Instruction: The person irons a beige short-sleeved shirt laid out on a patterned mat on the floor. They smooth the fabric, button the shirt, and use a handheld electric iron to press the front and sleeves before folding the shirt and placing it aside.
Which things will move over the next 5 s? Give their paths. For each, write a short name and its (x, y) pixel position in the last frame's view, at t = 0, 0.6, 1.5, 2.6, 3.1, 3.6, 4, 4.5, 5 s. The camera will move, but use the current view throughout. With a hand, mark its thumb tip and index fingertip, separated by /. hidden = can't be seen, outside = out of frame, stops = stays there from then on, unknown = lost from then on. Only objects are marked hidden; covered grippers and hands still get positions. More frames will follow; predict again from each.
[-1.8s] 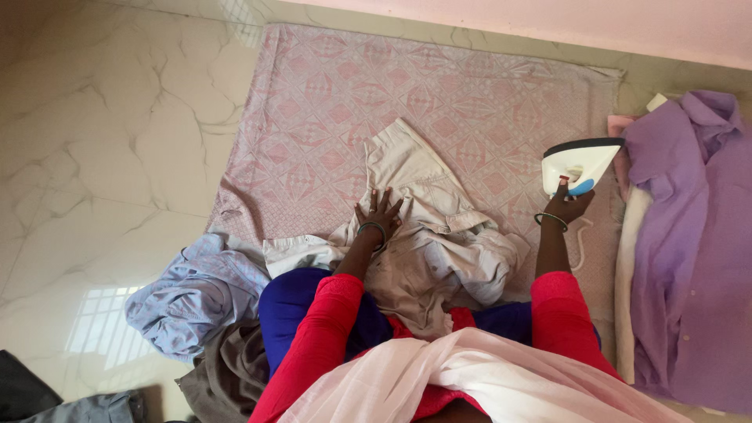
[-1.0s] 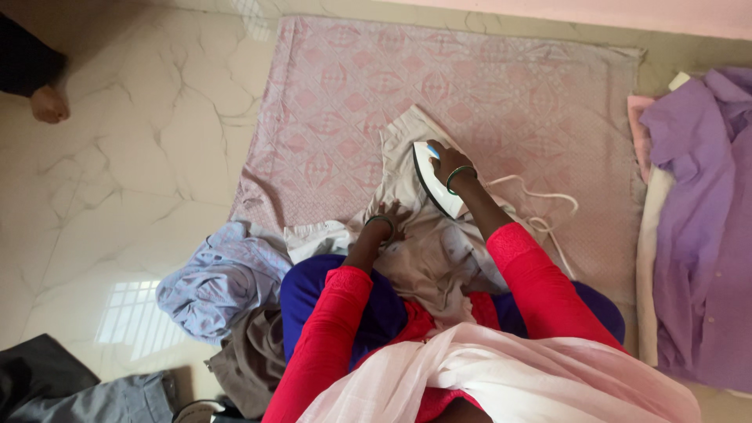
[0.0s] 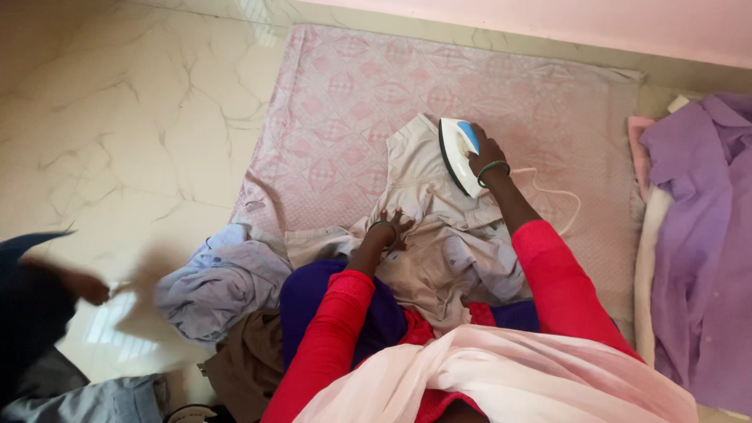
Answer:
white and blue electric iron: (462, 155) (440, 151) (440, 159) (424, 161) (419, 164) (429, 148) (440, 135) (450, 146) (444, 126)
left hand: (407, 250)/(415, 221) (408, 255)/(413, 225) (418, 258)/(418, 217) (422, 257)/(422, 215) (421, 263)/(423, 217) stops
right hand: (468, 157)/(474, 124) (447, 148)/(452, 119) (447, 157)/(452, 127) (431, 159)/(428, 130) (425, 166)/(412, 135) (439, 146)/(436, 116) (447, 131)/(451, 101) (458, 143)/(456, 111) (452, 122)/(453, 91)

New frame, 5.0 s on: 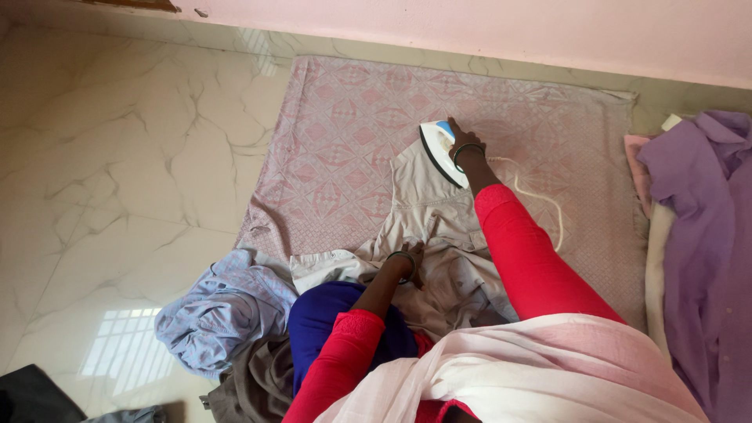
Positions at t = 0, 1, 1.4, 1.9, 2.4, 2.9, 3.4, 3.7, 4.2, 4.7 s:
white and blue electric iron: (443, 152) (440, 160) (446, 164) (456, 182) (437, 158) (446, 179) (435, 158) (443, 169) (431, 181) (427, 192)
right hand: (451, 148)/(451, 117) (449, 160)/(449, 127) (456, 164)/(455, 130) (464, 185)/(461, 150) (445, 160)/(444, 124) (458, 175)/(453, 149) (446, 162)/(446, 132) (452, 170)/(449, 141) (446, 184)/(437, 158) (443, 190)/(426, 170)

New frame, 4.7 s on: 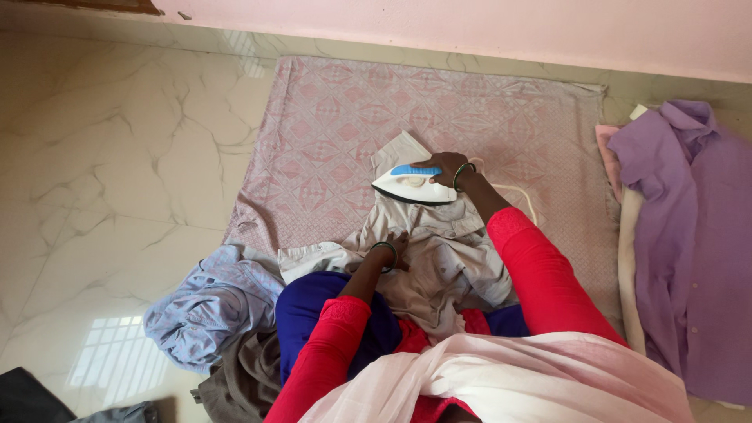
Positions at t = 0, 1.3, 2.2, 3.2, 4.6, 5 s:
white and blue electric iron: (415, 184) (494, 168) (561, 183) stops
beige short-sleeved shirt: (421, 242) (429, 239) (438, 233) (438, 233) (438, 233) (441, 239)
left hand: (410, 274)/(409, 238) (413, 275)/(414, 237) (405, 267)/(409, 231) (406, 267)/(410, 239) (406, 268)/(408, 242) (428, 248)/(431, 232)
right hand: (431, 182)/(413, 163) (512, 172)/(507, 144) (547, 241)/(567, 220) (580, 413)/(596, 405) (603, 403)/(641, 404) (579, 344)/(581, 350)

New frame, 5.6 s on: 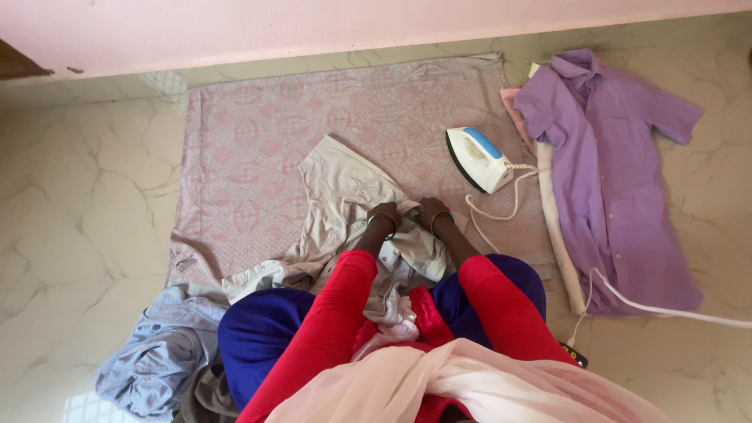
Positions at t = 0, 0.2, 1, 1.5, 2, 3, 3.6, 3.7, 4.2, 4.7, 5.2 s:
beige short-sleeved shirt: (367, 221) (379, 230) (356, 237) (387, 199) (368, 192) (382, 216) (376, 208) (377, 207) (380, 207) (367, 213) (365, 208)
left hand: (400, 213)/(396, 208) (381, 195)/(375, 189) (311, 193)/(313, 191) (307, 127)/(299, 119) (311, 247)/(294, 236) (376, 303)/(383, 293) (365, 250)/(346, 216) (361, 241)/(330, 216) (347, 219)/(336, 208) (292, 191)/(286, 180) (337, 209)/(324, 194)
right hand: (415, 217)/(419, 204) (418, 229)/(424, 213) (395, 243)/(410, 221) (458, 129)/(462, 124) (398, 263)/(432, 249) (391, 254)/(390, 239) (393, 274)/(396, 251) (392, 270)/(396, 250) (402, 257)/(409, 236) (397, 256)/(406, 240) (399, 261)/(401, 257)

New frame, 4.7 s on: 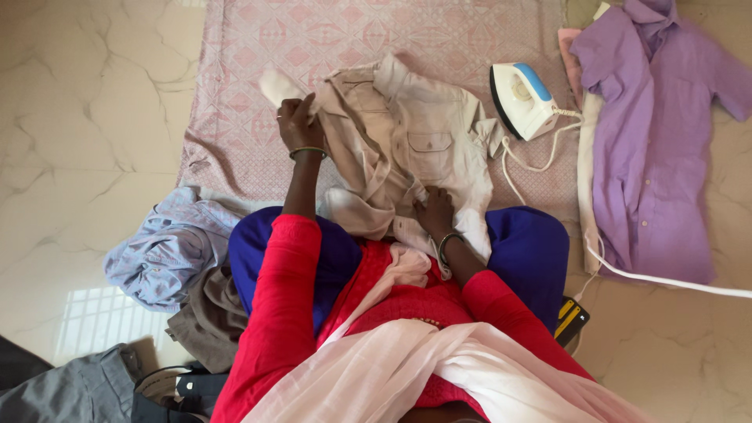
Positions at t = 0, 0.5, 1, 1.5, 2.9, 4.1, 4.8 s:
beige short-sleeved shirt: (397, 153) (395, 146) (403, 154) (401, 154) (400, 168) (397, 188) (404, 188)
left hand: (315, 116)/(311, 101) (360, 144)/(347, 125) (400, 191)/(394, 144) (390, 183)/(405, 161) (393, 228)/(392, 227) (383, 154)/(392, 131) (376, 152)/(389, 121)
right hand: (415, 203)/(428, 188) (416, 209)/(419, 204) (414, 224)/(419, 221) (461, 195)/(468, 176) (414, 190)/(417, 168) (391, 160)/(395, 134) (434, 138)/(437, 122)

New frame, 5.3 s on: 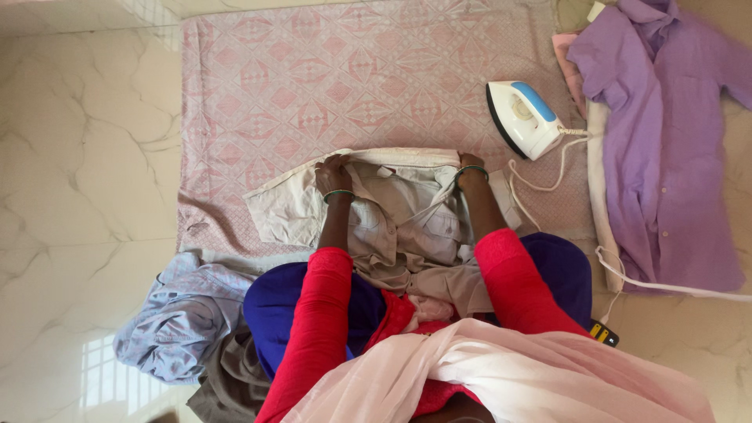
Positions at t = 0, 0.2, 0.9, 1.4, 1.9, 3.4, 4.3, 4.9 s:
beige short-sleeved shirt: (402, 223) (401, 223) (396, 225) (397, 210) (400, 201) (395, 210) stops
left hand: (343, 165)/(349, 153) (351, 170)/(357, 156) (351, 177)/(366, 153) (363, 147)/(360, 117) (380, 169)/(366, 142) (389, 190)/(392, 174) (387, 160)/(384, 159) (385, 160)/(381, 161)
right hand: (450, 146)/(448, 144) (453, 143)/(455, 141) (400, 150)/(401, 148) (439, 125)/(441, 117) (429, 133)/(435, 120) (390, 158)/(404, 161) (400, 159)/(400, 164) (398, 159)/(395, 157)

